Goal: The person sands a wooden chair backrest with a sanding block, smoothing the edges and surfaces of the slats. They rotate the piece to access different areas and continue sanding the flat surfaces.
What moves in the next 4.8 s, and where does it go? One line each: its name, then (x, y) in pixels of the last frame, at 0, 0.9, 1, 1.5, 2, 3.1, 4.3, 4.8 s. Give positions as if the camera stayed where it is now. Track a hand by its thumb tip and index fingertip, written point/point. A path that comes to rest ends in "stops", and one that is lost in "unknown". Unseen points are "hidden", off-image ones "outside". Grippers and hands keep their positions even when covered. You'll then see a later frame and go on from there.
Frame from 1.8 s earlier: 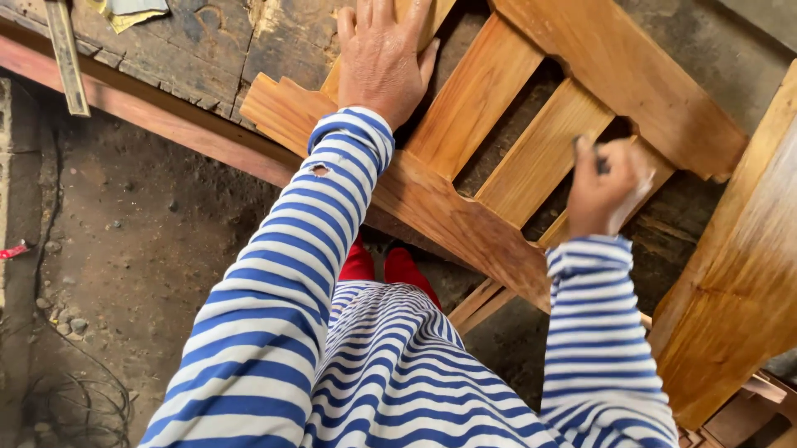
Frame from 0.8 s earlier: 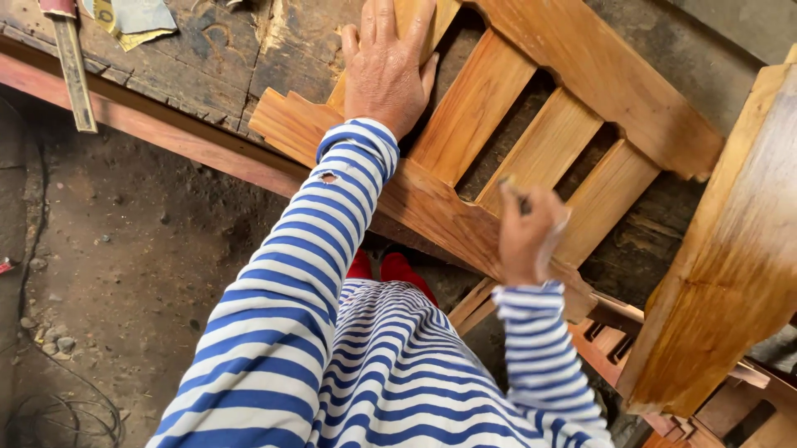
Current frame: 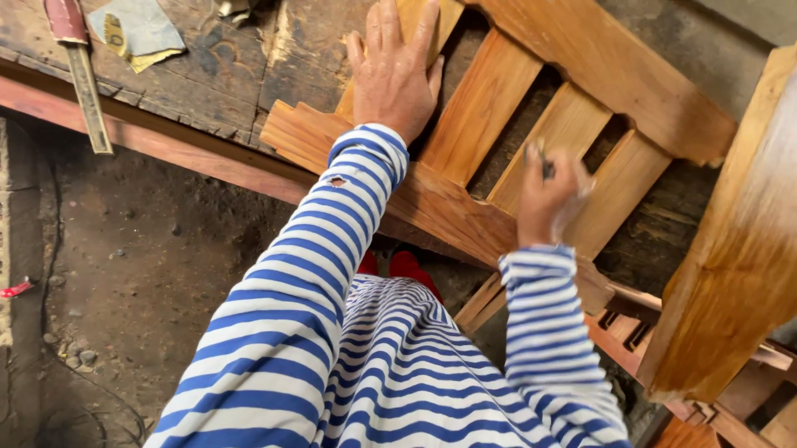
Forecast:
small gray sanding block: (542, 159) (593, 115) (590, 125) (530, 211) (555, 225) (547, 194) (553, 153) (577, 104)
right hand: (534, 146)/(537, 173) (592, 112)/(600, 136) (588, 120)/(595, 144) (520, 207)/(520, 215) (551, 222)/(551, 229) (553, 187)/(552, 201) (561, 162)/(551, 170) (578, 123)/(581, 117)

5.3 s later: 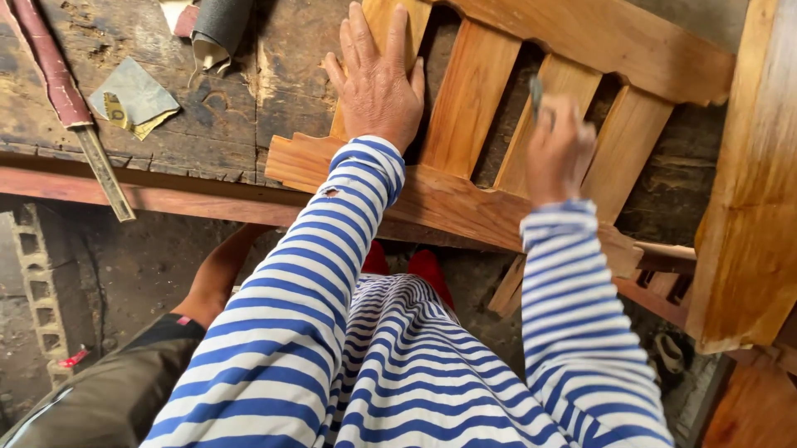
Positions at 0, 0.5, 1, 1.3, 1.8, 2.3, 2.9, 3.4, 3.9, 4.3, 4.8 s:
slatted wooden chair backrest: (506, 112) (501, 114) (500, 115) (496, 114) (500, 112) (498, 112) (501, 115) (498, 113) (499, 111) (502, 118) (503, 139)
small gray sanding block: (537, 97) (514, 146) (524, 143) (534, 120) (539, 160) (571, 107) (580, 90) (528, 108) (514, 155) (572, 82) (520, 214)
left hand: (418, 60)/(399, 10) (419, 63)/(399, 10) (416, 60)/(396, 12) (416, 60)/(396, 8) (418, 57)/(400, 6) (417, 58)/(397, 8) (419, 61)/(402, 26) (419, 59)/(397, 8) (417, 57)/(400, 4) (424, 61)/(403, 11) (408, 127)/(389, 78)
right hand: (549, 112)/(543, 114) (521, 163)/(518, 157) (533, 158)/(529, 154) (550, 131)/(542, 129) (544, 178)/(543, 167) (588, 114)/(576, 128) (595, 102)/(587, 109) (537, 113)/(540, 123) (522, 163)/(522, 168) (575, 92)/(581, 106) (537, 219)/(530, 229)

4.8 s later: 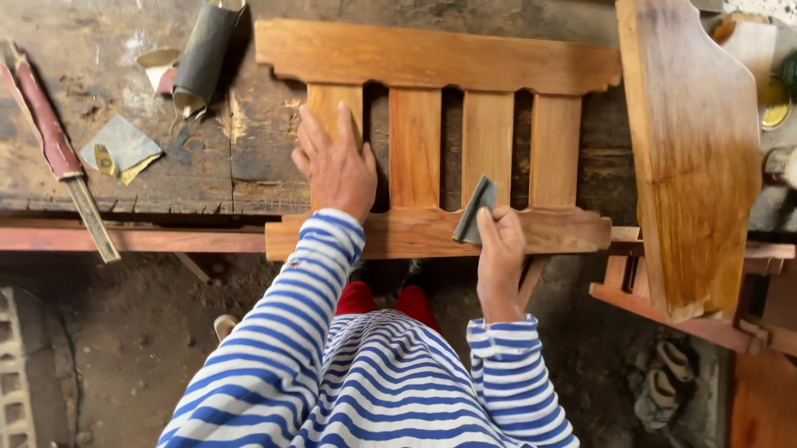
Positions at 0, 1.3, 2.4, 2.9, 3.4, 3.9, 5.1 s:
slatted wooden chair backrest: (448, 147) (471, 144) (474, 144) (473, 144) (480, 144) (499, 138) (504, 146)
small gray sanding block: (476, 209) (501, 147) (495, 184) (499, 201) (517, 204) (525, 142) hidden
left hand: (366, 148)/(344, 107) (499, 150)/(493, 146) (495, 169)/(484, 175) (502, 192)/(489, 192) (512, 195)/(510, 196) (525, 133)/(512, 136) (567, 149)/(559, 158)
right hand: (491, 211)/(487, 221) (547, 244)/(527, 245) (580, 187)/(586, 180) (575, 187)/(584, 179) (587, 183)/(595, 175) (629, 194)/(628, 183) (628, 200)/(637, 184)

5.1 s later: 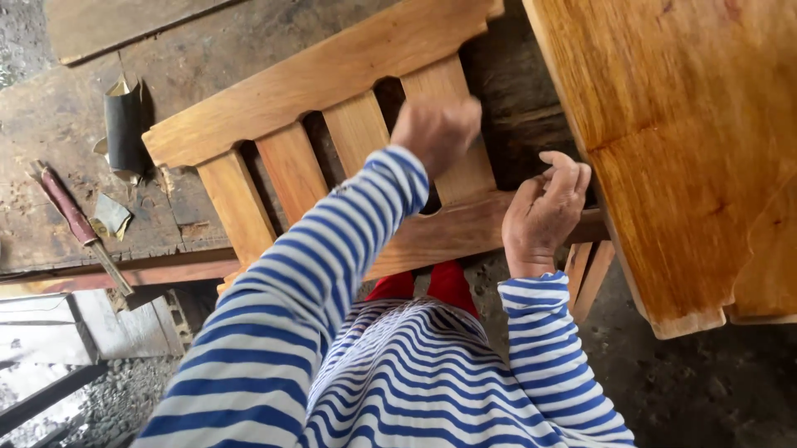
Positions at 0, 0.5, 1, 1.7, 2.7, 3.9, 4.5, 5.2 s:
slatted wooden chair backrest: (355, 152) (358, 145) (359, 147) (360, 147) (353, 149) (338, 170) stops
small gray sanding block: hidden hidden hidden hidden (434, 144) (320, 183) (316, 164) hidden
left hand: (476, 122)/(469, 135) (468, 75)/(458, 84) (476, 66)/(458, 87) (471, 162)/(464, 166) (414, 127)/(404, 142) (309, 155)/(308, 170) (312, 137)/(297, 153) (321, 184)/(320, 193)
right hand: (547, 179)/(544, 160) (543, 181)/(540, 160) (542, 179)/(542, 152) (535, 176)/(540, 149) (532, 180)/(540, 152) (418, 165)/(444, 154) stops

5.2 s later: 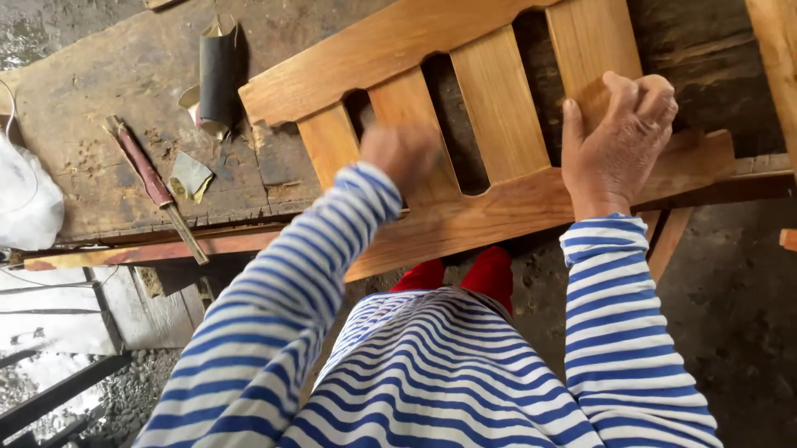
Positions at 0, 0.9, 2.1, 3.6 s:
slatted wooden chair backrest: (461, 119) (463, 104) stops
left hand: (427, 138)/(423, 149) (411, 65)/(403, 91) (425, 110)/(419, 119) (410, 53)/(399, 75)

